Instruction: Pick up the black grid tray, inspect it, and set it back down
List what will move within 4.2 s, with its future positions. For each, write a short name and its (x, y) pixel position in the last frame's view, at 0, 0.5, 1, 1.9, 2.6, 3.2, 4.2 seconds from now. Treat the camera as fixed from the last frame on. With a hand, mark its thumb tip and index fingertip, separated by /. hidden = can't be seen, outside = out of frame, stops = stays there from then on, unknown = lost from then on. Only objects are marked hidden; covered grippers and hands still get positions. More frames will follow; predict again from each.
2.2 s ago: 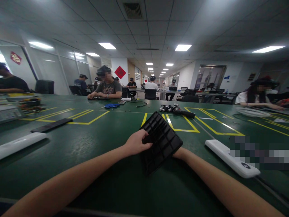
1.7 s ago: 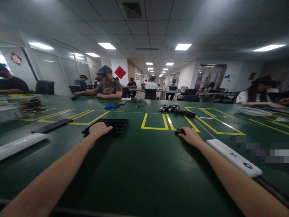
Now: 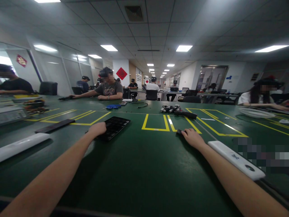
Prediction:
black grid tray: (111, 128) (112, 127) (109, 127) (111, 131) (161, 140) (163, 143) (162, 143)
small black device: (184, 133) (185, 133) (184, 134) (178, 133) hidden hidden hidden
left hand: (109, 128)/(106, 127) (108, 127)/(106, 125) (107, 120)/(105, 118) (109, 132)/(103, 133) (154, 145)/(152, 138) (146, 133)/(144, 139) (152, 140)/(151, 142)
right hand: (182, 131)/(184, 132) (182, 131)/(184, 131) (182, 131)/(183, 132) (177, 136)/(177, 132) (160, 146)/(153, 137) stops

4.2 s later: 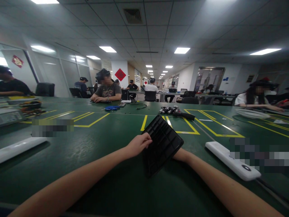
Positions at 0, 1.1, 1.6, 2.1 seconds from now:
left hand: (151, 142)/(150, 144) (143, 134)/(143, 135) (152, 141)/(150, 136) unknown
right hand: (160, 148)/(152, 137) (157, 146)/(152, 137) (159, 145)/(154, 138) (182, 134)/(183, 132)

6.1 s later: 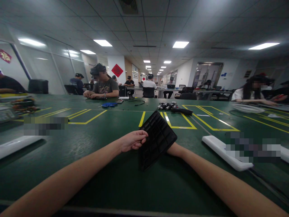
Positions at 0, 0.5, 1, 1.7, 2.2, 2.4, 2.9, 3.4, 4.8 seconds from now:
black grid tray: (156, 139) (155, 139) (156, 139) (155, 139) (115, 128) (101, 125) (101, 124) (101, 124) (121, 122)
small black device: hidden hidden hidden hidden (181, 129) (181, 129) (182, 130) (181, 130) (173, 131)
left hand: (147, 138)/(147, 136) (146, 136)/(143, 141) (146, 138)/(146, 138) (149, 139)/(146, 135) unknown

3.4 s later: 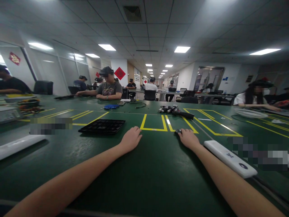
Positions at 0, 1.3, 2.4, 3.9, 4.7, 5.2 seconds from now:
black grid tray: (104, 126) (123, 124) (159, 142) stops
small black device: (182, 133) (175, 135) hidden hidden hidden hidden
left hand: (141, 136)/(141, 133) (123, 126)/(118, 129) (151, 140)/(149, 137) (149, 138)/(148, 139) (145, 136)/(144, 137) (149, 142)/(146, 137)
right hand: (179, 132)/(181, 132) (172, 136)/(172, 132) (157, 145)/(151, 135) (157, 146)/(150, 135) (157, 146)/(149, 136) (157, 144)/(151, 137)

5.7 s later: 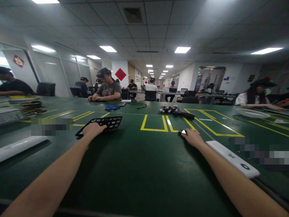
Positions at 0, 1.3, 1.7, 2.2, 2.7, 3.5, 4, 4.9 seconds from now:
black grid tray: hidden (99, 127) (99, 127) (99, 128) (119, 127) (160, 140) (158, 141) (157, 141)
small black device: (185, 134) (184, 134) (184, 134) (184, 134) (175, 134) hidden hidden hidden
right hand: (183, 133)/(185, 132) (182, 134)/(183, 130) (182, 134)/(183, 131) (182, 135)/(183, 132) (173, 136)/(172, 131) (157, 145)/(151, 137) (157, 146)/(152, 135) (156, 145)/(150, 139)

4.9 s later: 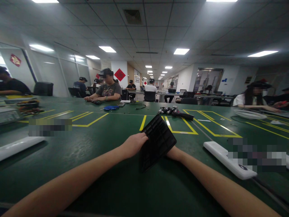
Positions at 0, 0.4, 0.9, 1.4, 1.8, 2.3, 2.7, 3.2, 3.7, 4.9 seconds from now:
black grid tray: (156, 142) (156, 142) (156, 142) (156, 142) (155, 136) (102, 128) stops
left hand: (145, 142)/(148, 144) (149, 139)/(148, 140) (148, 140)/(148, 140) (150, 141)/(148, 137) (147, 136)/(144, 134) (107, 127)/(101, 129) (123, 130)/(130, 127) (143, 144)/(146, 142) (131, 132)/(129, 132) (108, 128)/(101, 131)
right hand: (156, 146)/(150, 140) (155, 145)/(149, 137) (156, 146)/(150, 137) (156, 146)/(151, 137) (157, 143)/(153, 136) (179, 135)/(180, 131) (162, 139)/(164, 130) (160, 139)/(160, 132) (177, 136)/(177, 132) (179, 135)/(179, 131)

